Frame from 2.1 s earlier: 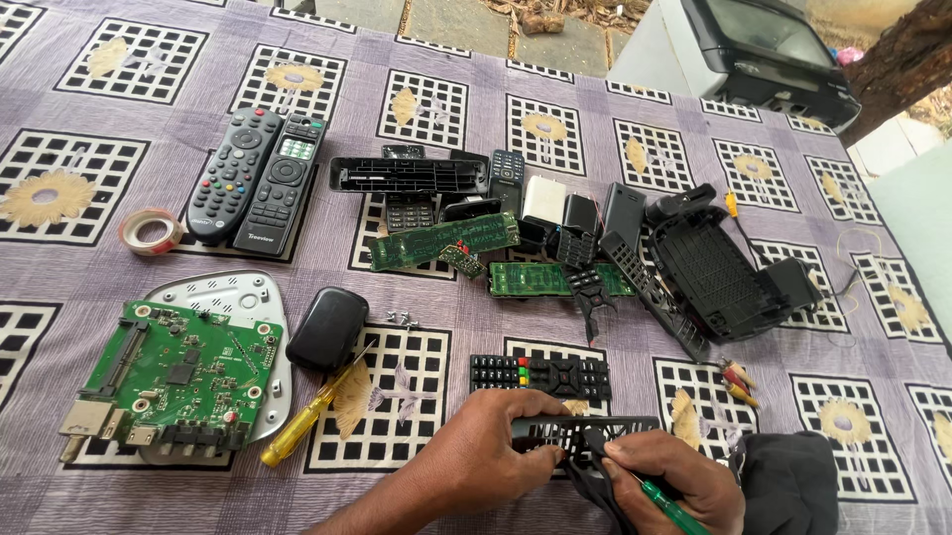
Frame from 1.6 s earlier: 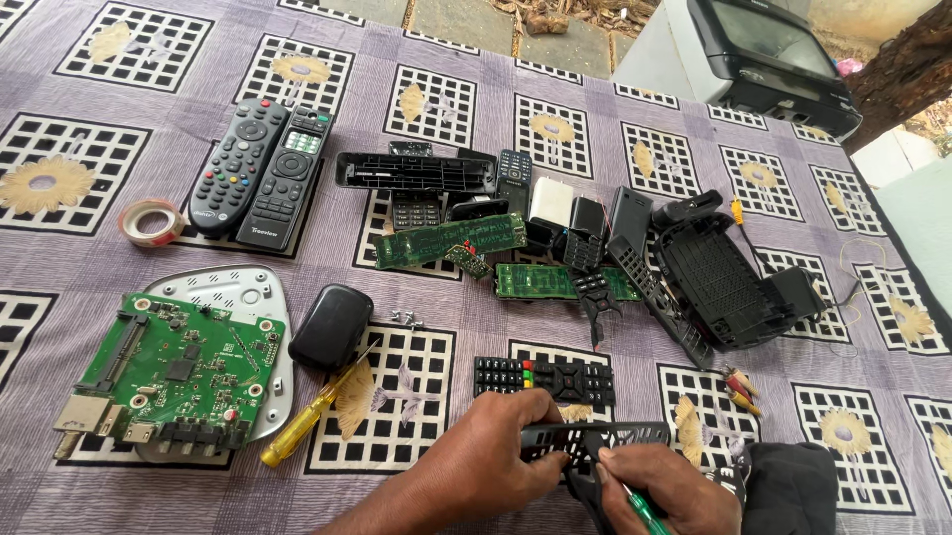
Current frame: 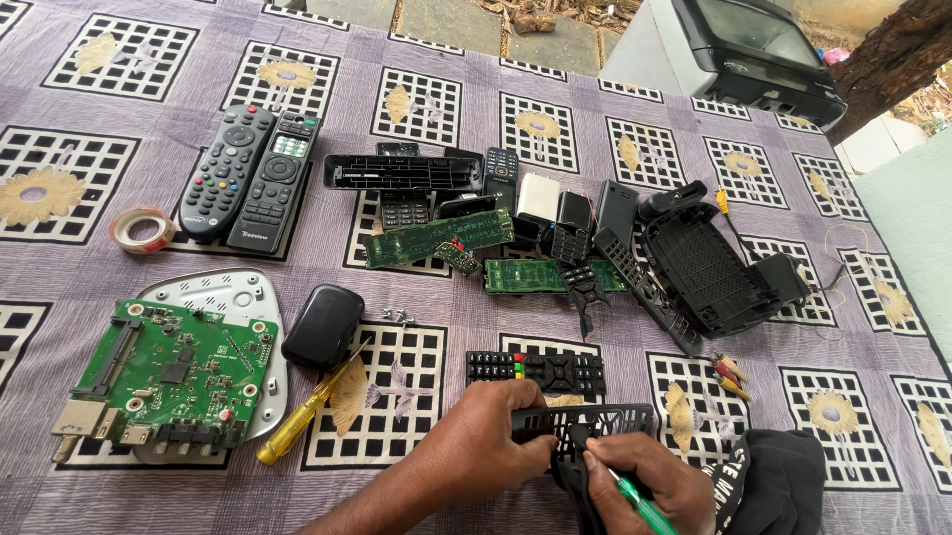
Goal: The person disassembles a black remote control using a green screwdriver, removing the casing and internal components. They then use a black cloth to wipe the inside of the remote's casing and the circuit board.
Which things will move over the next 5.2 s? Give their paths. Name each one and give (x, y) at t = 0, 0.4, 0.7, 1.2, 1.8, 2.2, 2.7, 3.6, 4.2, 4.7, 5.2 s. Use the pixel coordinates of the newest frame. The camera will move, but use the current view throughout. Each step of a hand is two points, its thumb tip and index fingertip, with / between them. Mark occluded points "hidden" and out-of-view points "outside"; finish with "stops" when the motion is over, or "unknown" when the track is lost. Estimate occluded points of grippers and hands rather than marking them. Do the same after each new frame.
green screwdriver: (640, 502) (649, 504) (657, 506) (659, 515) (643, 512) (645, 512) (643, 520) (664, 518) (620, 519) (628, 525) (616, 527)
right hand: (592, 458)/(593, 449) (596, 461)/(596, 451) (599, 459)/(600, 451) (604, 476)/(603, 462) (592, 466)/(596, 457) (592, 466)/(596, 455) (596, 483)/(597, 467) (605, 470)/(606, 464) (587, 474)/(594, 465) (589, 485)/(592, 472) (575, 477)/(581, 464)

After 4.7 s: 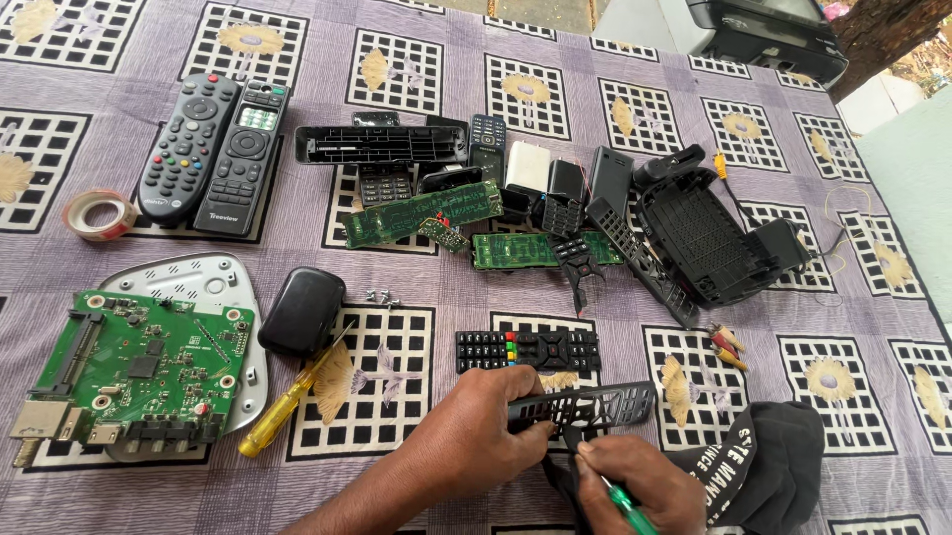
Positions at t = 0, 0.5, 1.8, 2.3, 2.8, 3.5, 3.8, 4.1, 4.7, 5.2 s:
black remote front casing: (580, 409) (581, 408) (591, 410) (601, 405) (614, 394) (602, 400) (609, 407) (630, 403) stops
green screwdriver: (625, 505) (612, 506) (709, 481) (697, 501) (716, 490) (716, 496) (717, 489) (707, 499) (667, 510) (653, 503)
black cloth with white lettering: (765, 465) (755, 469) (774, 462) (790, 468) (787, 463) (791, 466) (791, 462) (797, 468) (808, 472) (813, 473)
left hand: (547, 434)/(536, 416) (545, 434)/(536, 416) (568, 458)/(557, 401) (603, 487)/(612, 463) (581, 453)/(583, 456) (567, 449)/(544, 383) (565, 449)/(555, 407) (585, 432)/(570, 402) (574, 434)/(576, 402) (573, 431)/(575, 404)
right hand: (585, 466)/(588, 453) (571, 458)/(577, 445) (647, 472)/(639, 462) (626, 489)/(623, 476) (642, 479)/(640, 468) (645, 452)/(644, 438) (645, 448)/(644, 436) (630, 451)/(633, 438) (613, 457)/(620, 447) (604, 450)/(615, 438)

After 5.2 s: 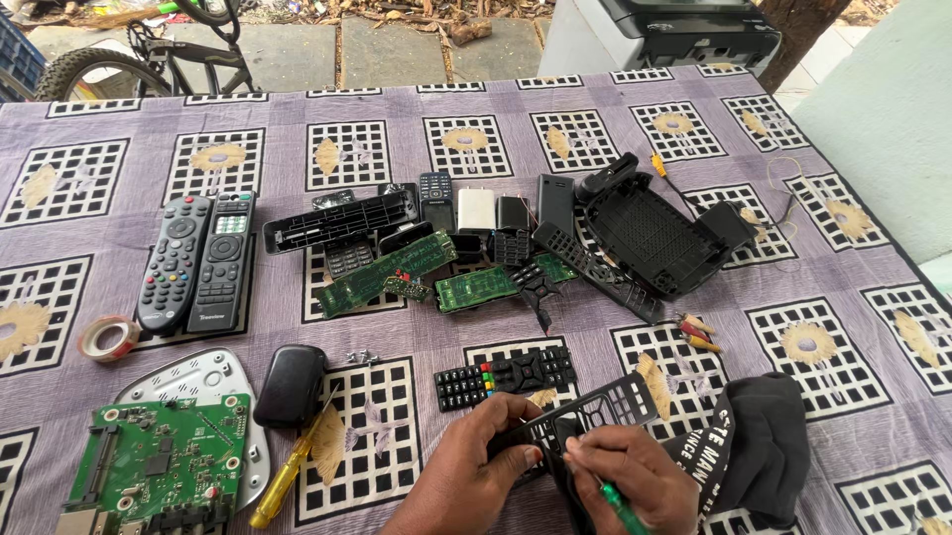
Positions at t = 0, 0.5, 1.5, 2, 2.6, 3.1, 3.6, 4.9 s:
black remote front casing: (577, 419) (571, 426) (563, 405) (565, 416) (567, 422) stops
green screwdriver: (617, 504) (682, 468) (669, 456) (673, 470) (655, 467) (611, 491) (610, 494) (648, 478)
left hand: (533, 449)/(535, 424) (546, 468)/(532, 436) (535, 466)/(553, 421) (534, 458)/(552, 394) (541, 456)/(559, 408) (543, 455)/(556, 411) (544, 459)/(556, 419) (543, 465)/(557, 425)
right hand: (569, 462)/(573, 448) (620, 421)/(622, 414) (606, 426)/(601, 427) (601, 424)/(606, 418) (601, 422)/(602, 417) (571, 463)/(568, 453) (573, 476)/(569, 462) (597, 431)/(599, 425)

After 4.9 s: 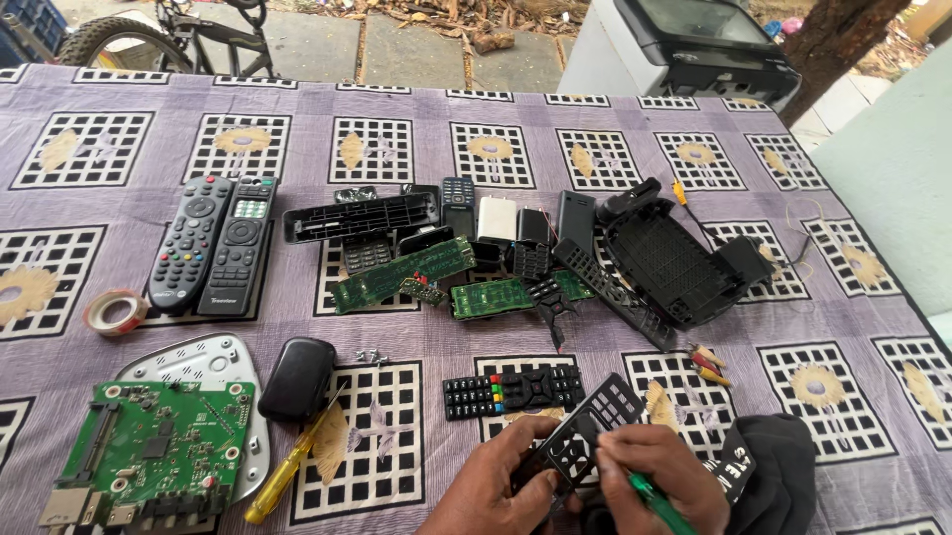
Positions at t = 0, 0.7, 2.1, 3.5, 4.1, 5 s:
black remote front casing: (576, 443) (575, 443) (576, 450) (566, 434) (562, 426) (575, 431)
green screwdriver: (656, 502) (632, 511) (660, 498) (661, 509) (637, 516) (630, 514)
left hand: (550, 480)/(565, 440) (552, 473)/(564, 435) (543, 477)/(565, 440) (541, 474)/(558, 426) stops
right hand: (605, 450)/(609, 445) (587, 477)/(587, 467) (603, 449)/(607, 451) (599, 466)/(602, 453) (591, 501)/(590, 493) (589, 482)/(596, 481)

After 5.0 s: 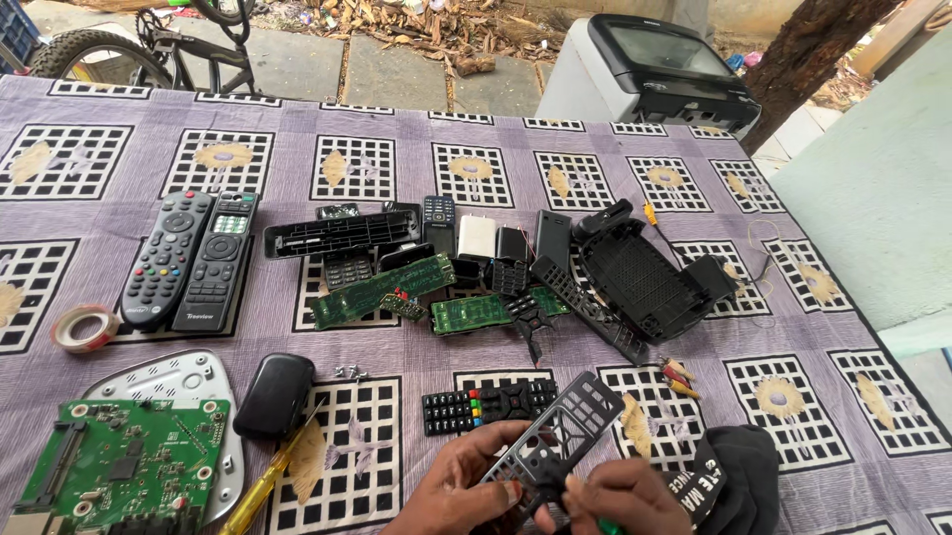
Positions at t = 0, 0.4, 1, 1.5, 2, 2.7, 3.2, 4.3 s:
black remote front casing: (553, 443) (550, 442) (534, 434) (526, 431) (532, 427) (494, 435) (505, 438) (478, 436)
green screwdriver: (607, 525) (653, 509) (629, 528) outside outside outside outside (632, 516)
black cloth with white lettering: (733, 480) (738, 483) (729, 486) (718, 487) stops
left hand: (515, 481)/(540, 432) (510, 482)/(535, 434) (503, 429)/(531, 412) (482, 419)/(528, 405) (514, 462)/(516, 401) (466, 401)/(541, 413) (475, 402)/(550, 413) (515, 465)/(517, 414)
right hand: (567, 494)/(574, 493) (608, 464)/(615, 462) (580, 489)/(585, 478) (554, 528)/(547, 520) outside (561, 504)/(570, 498) (552, 500)/(549, 485) (566, 480)/(569, 475)

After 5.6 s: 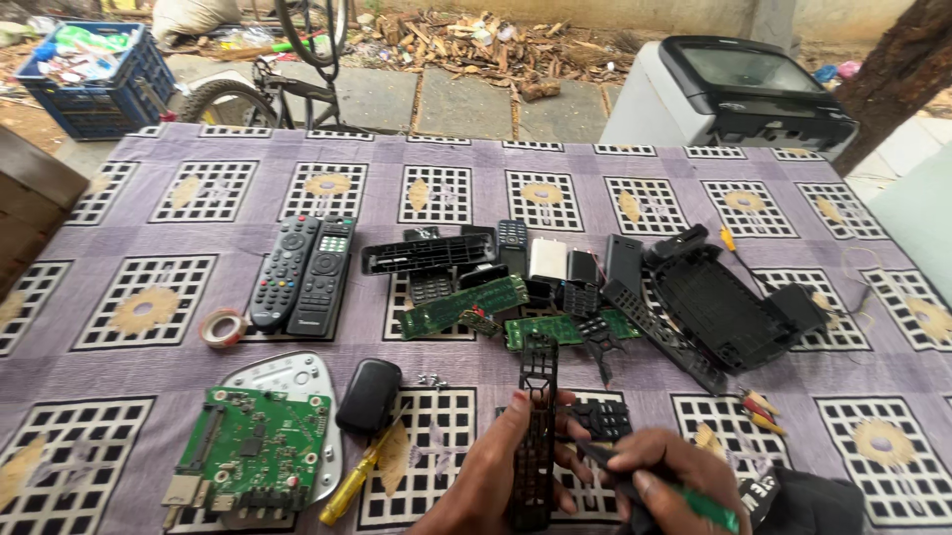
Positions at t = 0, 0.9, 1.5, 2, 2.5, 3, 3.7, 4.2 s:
black remote front casing: (534, 431) (510, 401) (521, 393) (522, 395) (528, 400) (528, 400) (520, 392) (537, 398)
green screwdriver: (699, 504) (614, 471) (625, 441) (616, 459) (619, 469) (621, 469) (647, 470) (618, 471)
black cloth with white lettering: (800, 504) (703, 453) (705, 447) (712, 444) (720, 451) (726, 456) (735, 464) (735, 461)
left hand: (518, 395)/(570, 401) (487, 371)/(546, 377) (510, 376)/(542, 403) (510, 383)/(535, 414) (517, 384)/(537, 420) (512, 390)/(546, 391) (495, 378)/(545, 366) (518, 393)/(551, 392)
right hand: (644, 480)/(625, 463) (571, 455)/(564, 439) (585, 427)/(581, 412) (573, 444)/(570, 434) (579, 456)/(572, 439) (578, 450)/(575, 442) (594, 448)/(590, 443) (576, 453)/(571, 438)

